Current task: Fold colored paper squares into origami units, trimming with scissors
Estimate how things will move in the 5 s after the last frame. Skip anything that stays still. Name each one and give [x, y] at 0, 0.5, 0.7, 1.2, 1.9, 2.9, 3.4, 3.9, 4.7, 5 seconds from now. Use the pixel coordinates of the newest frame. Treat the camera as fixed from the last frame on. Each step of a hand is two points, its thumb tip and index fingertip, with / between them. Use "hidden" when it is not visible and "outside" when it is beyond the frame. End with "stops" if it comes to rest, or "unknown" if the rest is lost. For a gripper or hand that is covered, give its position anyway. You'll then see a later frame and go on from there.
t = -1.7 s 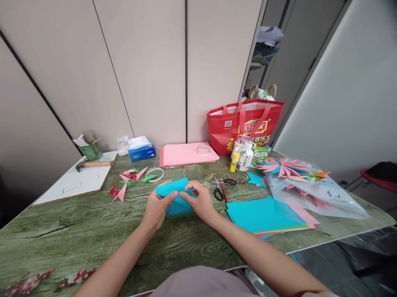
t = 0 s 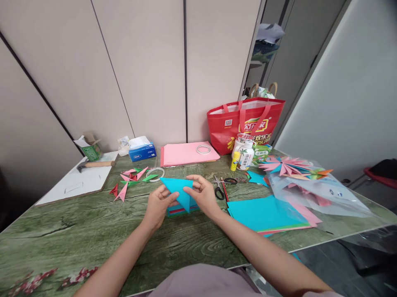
left hand: [180, 193]/[178, 185] [179, 192]/[177, 185] [176, 190]/[176, 186] [176, 190]/[175, 187] [174, 186]/[176, 186] [178, 196]/[177, 185] [166, 191]/[166, 187] [171, 186]/[177, 184] [173, 188]/[174, 187] [173, 189]/[174, 185]
right hand: [185, 188]/[187, 178] [185, 188]/[184, 182] [185, 188]/[183, 183] [185, 188]/[182, 184] [187, 187]/[186, 179] [184, 191]/[184, 188] [185, 196]/[186, 169] [185, 189]/[184, 183] stops

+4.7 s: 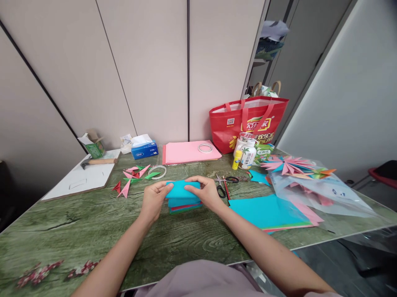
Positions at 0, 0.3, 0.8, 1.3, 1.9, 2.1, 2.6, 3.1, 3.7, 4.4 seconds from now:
left hand: [175, 185]/[176, 184] [176, 186]/[176, 182] [175, 185]/[175, 182] [176, 186]/[177, 185] [178, 188]/[179, 187] [178, 188]/[179, 185] [185, 193]/[182, 192] [182, 191]/[180, 189] [182, 192]/[179, 193] [185, 197]/[186, 184]

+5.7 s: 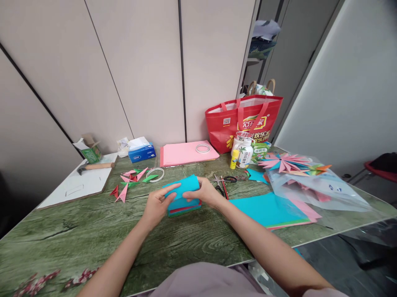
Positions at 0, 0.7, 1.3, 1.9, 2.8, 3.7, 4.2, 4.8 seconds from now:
left hand: [178, 194]/[180, 185] [176, 192]/[177, 183] [174, 191]/[173, 180] [176, 192]/[175, 178] [178, 199]/[178, 183] [169, 183]/[176, 177] [185, 198]/[179, 182] [181, 194]/[177, 180]
right hand: [184, 196]/[185, 189] [187, 192]/[188, 185] [189, 187]/[192, 183] [184, 197]/[184, 187] [184, 198]/[186, 189] [191, 186]/[189, 182] [183, 188]/[182, 176] [186, 185]/[187, 185]

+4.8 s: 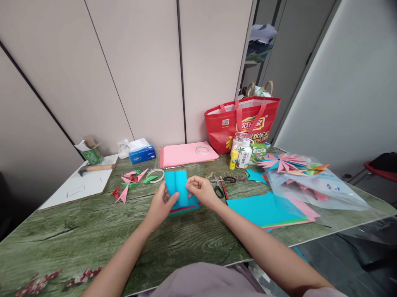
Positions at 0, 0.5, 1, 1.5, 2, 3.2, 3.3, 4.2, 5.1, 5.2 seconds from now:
left hand: [181, 194]/[177, 180] [174, 191]/[175, 186] [174, 192]/[176, 187] [177, 195]/[178, 181] [177, 193]/[176, 188] [178, 193]/[180, 190] [177, 192]/[179, 188] [175, 190]/[178, 187] stops
right hand: [185, 186]/[186, 185] [187, 184]/[189, 183] [185, 199]/[180, 190] [186, 187]/[189, 183] [183, 191]/[184, 180] [183, 191]/[182, 186] stops

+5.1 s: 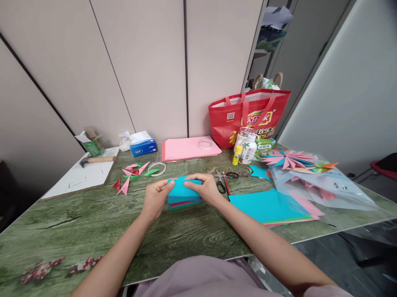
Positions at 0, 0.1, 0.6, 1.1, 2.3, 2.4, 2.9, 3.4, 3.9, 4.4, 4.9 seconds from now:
left hand: [176, 183]/[180, 181] [176, 184]/[179, 181] [181, 190]/[179, 182] [181, 190]/[182, 184] [175, 186]/[176, 180] [176, 186]/[176, 181] [177, 186]/[177, 181] [174, 183]/[173, 178] [172, 183]/[172, 177] [181, 192]/[182, 186] [185, 194]/[182, 184]
right hand: [185, 184]/[184, 181] [186, 184]/[184, 181] [184, 186]/[184, 182] [184, 187]/[185, 184] [184, 191]/[185, 173] [183, 194]/[184, 176] [183, 195]/[185, 182] [187, 190]/[188, 182] [188, 189]/[191, 183] [185, 193]/[186, 190] [186, 185]/[184, 183]

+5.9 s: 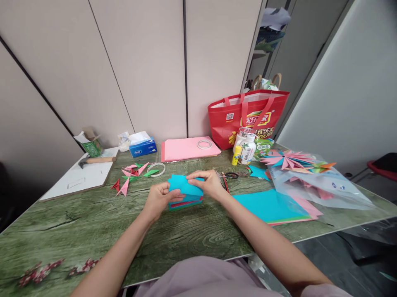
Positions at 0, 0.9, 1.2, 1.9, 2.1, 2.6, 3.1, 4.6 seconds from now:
turquoise paper square: [184, 186] [184, 186] [181, 182] [180, 177] [180, 176] [179, 176] [180, 178] [186, 176]
left hand: [183, 191]/[182, 188] [184, 195]/[186, 186] [181, 192]/[182, 188] [174, 188]/[177, 178] [174, 186]/[172, 176] [173, 187]/[168, 179] [174, 186]/[171, 181] [172, 189]/[186, 185]
right hand: [189, 182]/[187, 179] [188, 184]/[186, 179] [185, 189]/[190, 166] [192, 183]/[189, 166] [194, 182]/[191, 165] [196, 181]/[191, 165] [193, 174]/[191, 175] [190, 183]/[185, 177]

